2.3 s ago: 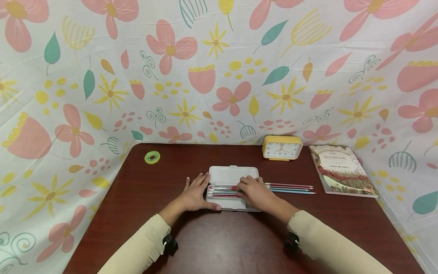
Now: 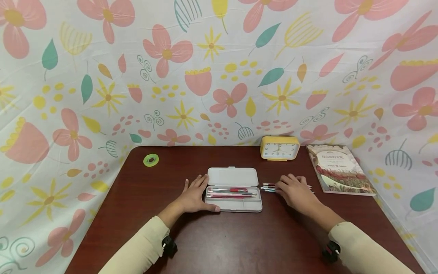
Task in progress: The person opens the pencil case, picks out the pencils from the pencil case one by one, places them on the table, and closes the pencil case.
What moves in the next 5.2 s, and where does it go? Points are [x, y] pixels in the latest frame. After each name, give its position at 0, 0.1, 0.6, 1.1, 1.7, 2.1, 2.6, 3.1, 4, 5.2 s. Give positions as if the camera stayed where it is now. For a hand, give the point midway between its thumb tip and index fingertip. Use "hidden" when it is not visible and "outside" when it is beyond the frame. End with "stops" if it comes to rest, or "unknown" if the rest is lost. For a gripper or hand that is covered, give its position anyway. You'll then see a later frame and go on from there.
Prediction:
red pencil: [232, 196] [232, 196] [232, 196] [232, 196] [232, 196] [232, 196] [232, 196] [232, 196] [232, 193] [274, 187]
right hand: [283, 191] [286, 192] [288, 194] [287, 194] [274, 191] [257, 193] [252, 195] [249, 193] [232, 193] [276, 189]

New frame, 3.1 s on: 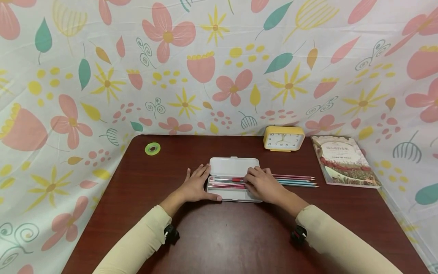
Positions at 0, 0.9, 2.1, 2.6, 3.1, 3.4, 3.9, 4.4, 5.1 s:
red pencil: [233, 187] [234, 184] [277, 179] [291, 183] [293, 186] stops
right hand: [251, 185] [234, 185] [279, 181] [294, 186] [296, 187] [295, 187] [294, 187] [267, 184] [257, 185]

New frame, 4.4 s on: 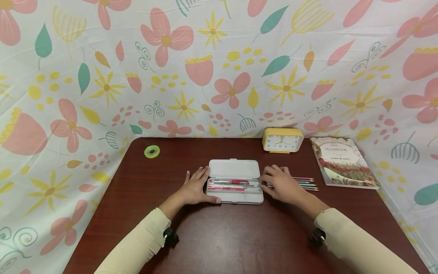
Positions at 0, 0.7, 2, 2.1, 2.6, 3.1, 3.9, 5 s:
dark green pencil: [235, 185] [235, 185] [234, 177] [236, 177] [266, 180] [290, 188] [292, 192] [293, 192]
right hand: [266, 186] [256, 186] [248, 179] [250, 180] [274, 182] [301, 191] [303, 193] [255, 163]

